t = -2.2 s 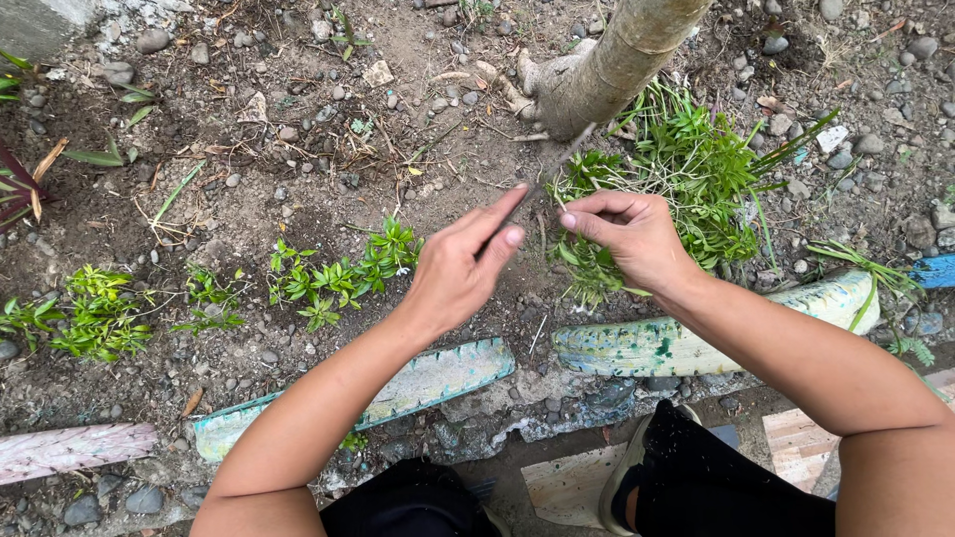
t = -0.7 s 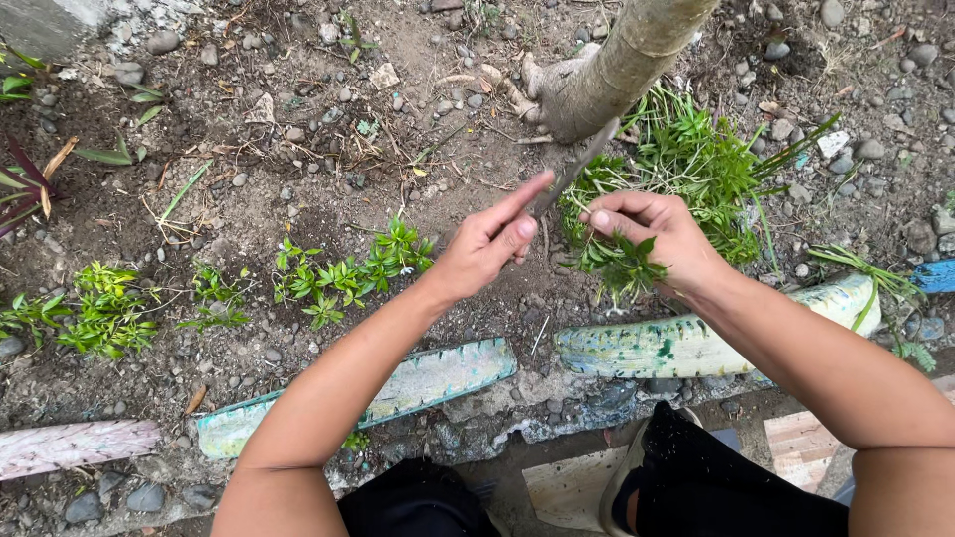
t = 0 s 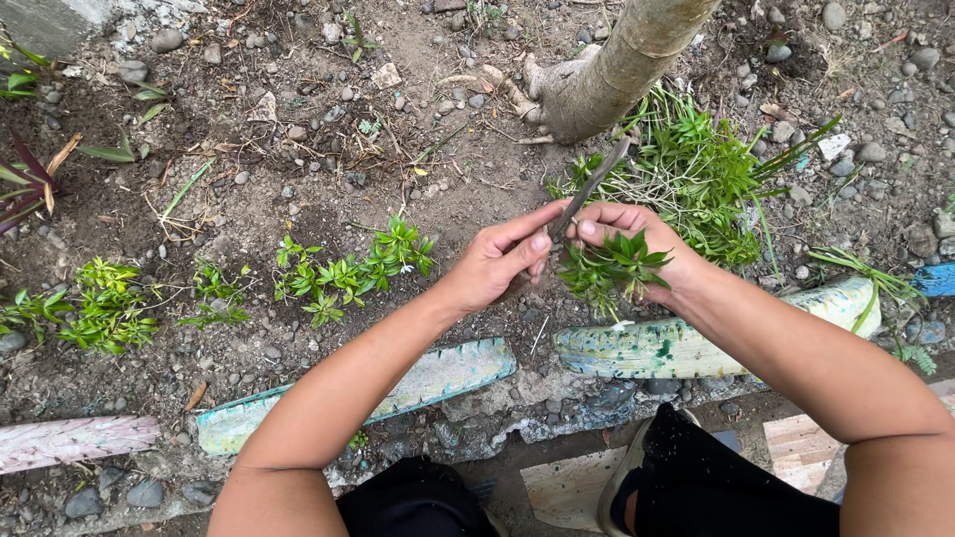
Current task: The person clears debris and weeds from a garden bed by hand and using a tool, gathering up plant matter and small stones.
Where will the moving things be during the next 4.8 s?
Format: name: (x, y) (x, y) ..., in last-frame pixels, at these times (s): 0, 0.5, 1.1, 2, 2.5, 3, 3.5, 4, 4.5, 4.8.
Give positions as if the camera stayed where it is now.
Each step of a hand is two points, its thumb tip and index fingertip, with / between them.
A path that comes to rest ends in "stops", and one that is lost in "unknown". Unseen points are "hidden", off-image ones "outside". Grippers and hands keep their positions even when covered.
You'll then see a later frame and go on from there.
machete knife with wooden handle: (567, 216) (443, 120) (566, 252) (569, 255) (567, 244) (580, 252) (552, 253) (428, 216) (394, 203) (400, 203)
leafy sprig with white flower: (613, 265) (583, 308) (581, 295) (604, 291) (608, 281) (625, 280) (602, 280) (537, 279) (461, 249) (461, 249)
left hand: (546, 241)/(570, 206) (444, 143)/(438, 121) (565, 278)/(556, 195) (560, 277)/(551, 198) (556, 265)/(537, 183) (561, 276)/(548, 189) (539, 271)/(523, 194) (439, 231)/(428, 206) (381, 232)/(381, 202) (401, 216)/(396, 198)
right hand: (586, 227)/(576, 232) (569, 267)/(565, 267) (590, 258)/(575, 246) (590, 253)/(569, 239) (597, 234)/(586, 230) (595, 235)/(598, 240) (582, 254)/(575, 259) (516, 260)/(518, 256) (530, 230)/(516, 221) (498, 256)/(476, 238)

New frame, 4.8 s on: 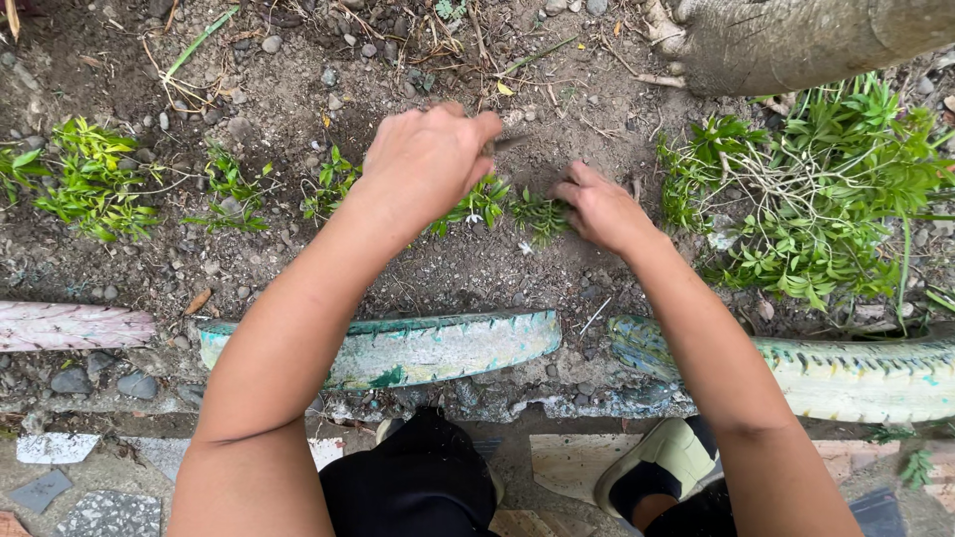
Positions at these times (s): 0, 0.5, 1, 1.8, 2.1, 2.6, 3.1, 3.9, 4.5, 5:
machete knife with wooden handle: (492, 145) hidden hidden (516, 236) (503, 240) (533, 239) (525, 234) (517, 255) (538, 261) (504, 268)
leafy sprig with white flower: (539, 213) (624, 150) (618, 131) (613, 141) (612, 122) (585, 126) (594, 89) (565, 143) (538, 188) (537, 201)
left hand: (490, 165)/(487, 135) (531, 183)/(533, 183) (513, 199)/(517, 188) (493, 304)/(510, 257) (512, 292)/(505, 247) (567, 279)/(544, 239) (551, 281)/(538, 243) (546, 283)/(522, 270) (569, 309)/(545, 273) (537, 298)/(506, 276)
right hand: (574, 216)/(554, 188) (610, 191)/(623, 144) (603, 165)/(603, 151) (602, 161)/(590, 152) (592, 146)/(577, 136) (569, 146)/(556, 141) (578, 117)/(568, 111) (561, 155)/(553, 149) (543, 188)/(545, 184) (540, 207)/(547, 192)

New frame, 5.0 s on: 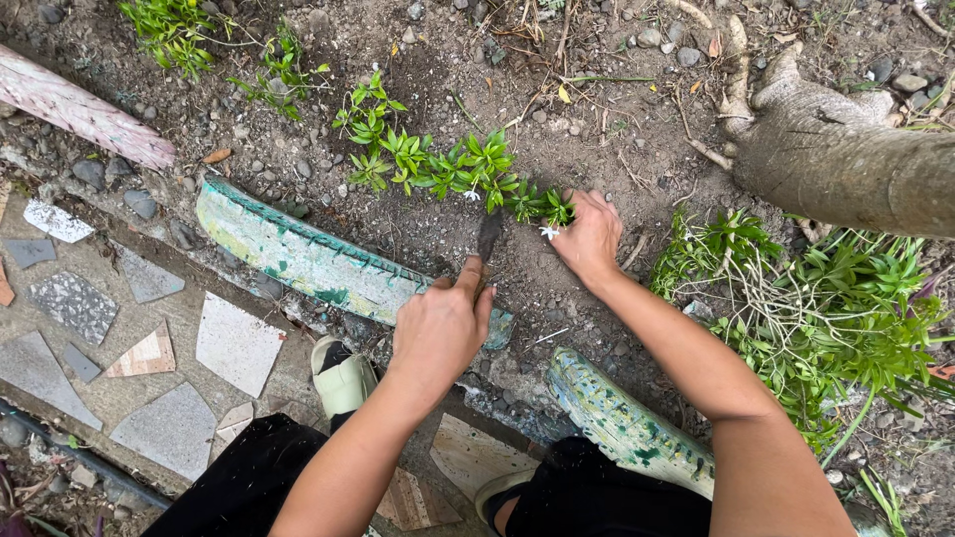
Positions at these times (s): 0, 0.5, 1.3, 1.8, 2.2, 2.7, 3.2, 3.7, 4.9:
machete knife with wooden handle: (483, 254) (417, 258) (421, 244) stops
leafy sprig with white flower: (542, 207) (540, 202) (550, 226) stops
left hand: (488, 288)/(472, 256) (406, 258)/(424, 243) (535, 204)/(540, 205) (539, 206)/(541, 203) (535, 203)/(541, 204) stops
right hand: (548, 219)/(561, 208) (546, 214)/(556, 204) (552, 281)/(594, 212) (592, 244)/(572, 218) (597, 178)/(584, 146) (588, 209)/(565, 189) (599, 169)/(589, 167) (603, 141)/(612, 139) (636, 122)/(632, 123)

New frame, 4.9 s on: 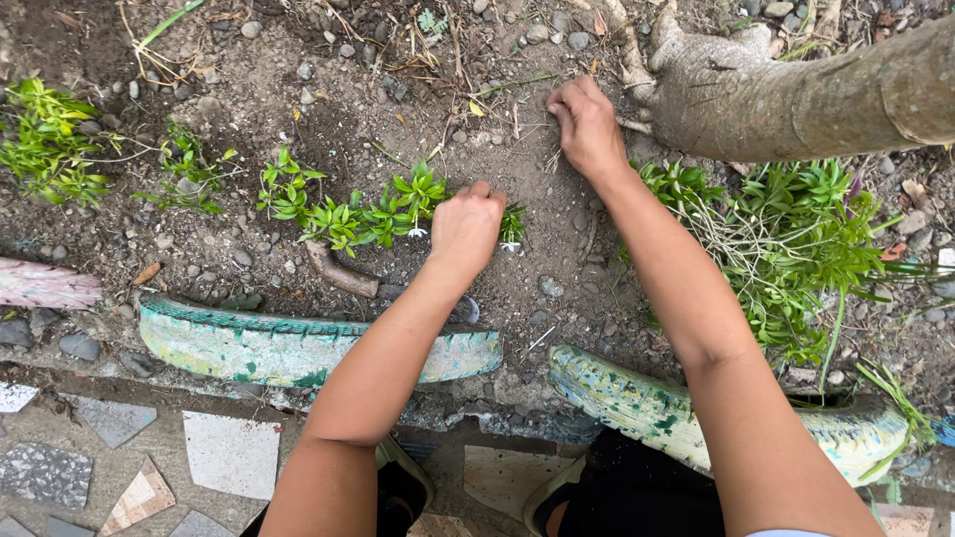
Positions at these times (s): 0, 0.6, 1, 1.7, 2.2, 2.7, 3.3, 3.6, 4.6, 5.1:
machete knife with wooden handle: (391, 291) (391, 291) (391, 291) (391, 292) (384, 293) (408, 264) (385, 237) (385, 113) (439, 147) (474, 136)
leafy sprig with white flower: (512, 225) (509, 223) (497, 220) (497, 220) (494, 217) (496, 211) (491, 225) (485, 229) stops
left hand: (485, 214)/(492, 206) (484, 210)/(498, 193) (430, 159)/(425, 142) (363, 288)/(364, 290) (363, 315)/(360, 296) (377, 302)/(395, 260) (346, 272)/(349, 234) (359, 133)/(361, 94) (433, 156)/(448, 122) (451, 144)/(476, 114)
right hand: (555, 105)/(552, 107) (671, 183)/(665, 167) (608, 211)/(605, 170) (499, 295)/(493, 260) (494, 219)/(499, 205) (502, 213)/(506, 197) (497, 222)/(495, 206) (494, 227)/(494, 211) (501, 228)/(494, 213) (519, 235)/(498, 213)

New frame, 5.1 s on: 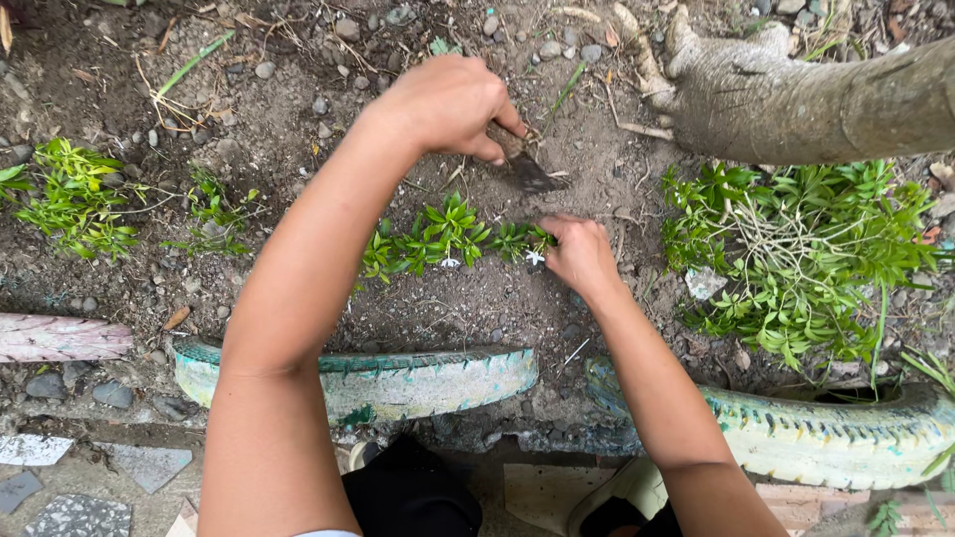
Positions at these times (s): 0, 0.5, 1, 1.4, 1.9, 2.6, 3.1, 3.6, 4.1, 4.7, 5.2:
machete knife with wooden handle: (516, 154) (499, 165) (450, 162) hidden hidden (451, 167) (422, 168) (483, 208) (537, 272) (580, 322) (585, 319)
small gray stone: (577, 300) (577, 300) (577, 300) (577, 300) (577, 300) (577, 300) (577, 300) (577, 300) (676, 252) (684, 242) hidden
thin green stem: (566, 90) (587, 184) (604, 188) (689, 189) (859, 191) (761, 196) (761, 196) (761, 196) hidden hidden hidden
left hand: (495, 165)/(519, 132) (477, 179)/(494, 151) (425, 141)/(422, 126) (440, 126)/(443, 128) (529, 192)/(535, 174) (442, 169)/(425, 138) (414, 186)/(404, 147) (463, 231)/(466, 182) (527, 334)/(562, 296) (574, 363)/(596, 328) (586, 364)/(581, 337)
right hand: (559, 246)/(536, 224) (550, 262)/(531, 221) (571, 225)/(565, 213) (564, 190)/(561, 170) (813, 242)/(893, 217) (522, 265)/(516, 206) (532, 248)/(527, 210) (567, 316)/(584, 249) (670, 249)/(665, 236) (671, 248)/(661, 229) (638, 240)/(621, 217)

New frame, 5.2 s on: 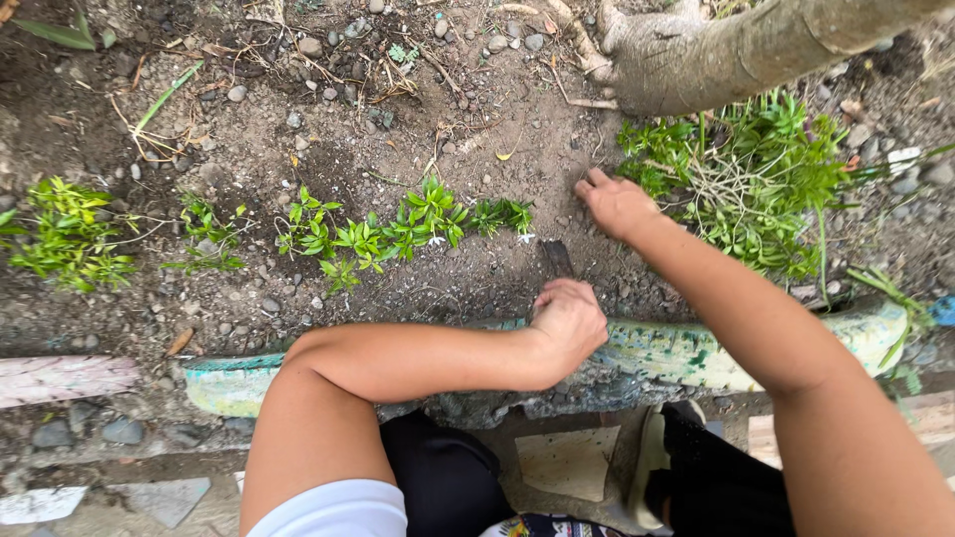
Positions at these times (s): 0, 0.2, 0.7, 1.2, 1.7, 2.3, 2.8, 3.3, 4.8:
machete knife with wooden handle: (560, 272) (560, 266) (564, 255) (568, 244) (555, 267) (551, 262) (537, 254) (553, 241) (557, 248)
small gray stone: hidden hidden hidden (615, 177) (519, 92) stops
short brown twig: (585, 206) (585, 206) (585, 206) (585, 206) (585, 206) (585, 206) (602, 224) hidden hidden
left hand: (569, 312)/(559, 290) (567, 307)/(557, 288) (565, 247)/(561, 250) (575, 282)/(562, 255) (559, 304)/(545, 276) (552, 274)/(540, 253) (538, 258)/(530, 241) (570, 239)/(558, 221) (559, 292)/(542, 266)
right hand: (597, 203)/(579, 186) (634, 216)/(603, 195) (639, 217)/(627, 208) (616, 203)/(595, 201) (568, 129)/(588, 43) (593, 219)/(573, 195) (609, 232)/(605, 221) (577, 208)/(547, 156) (561, 198)/(557, 191)

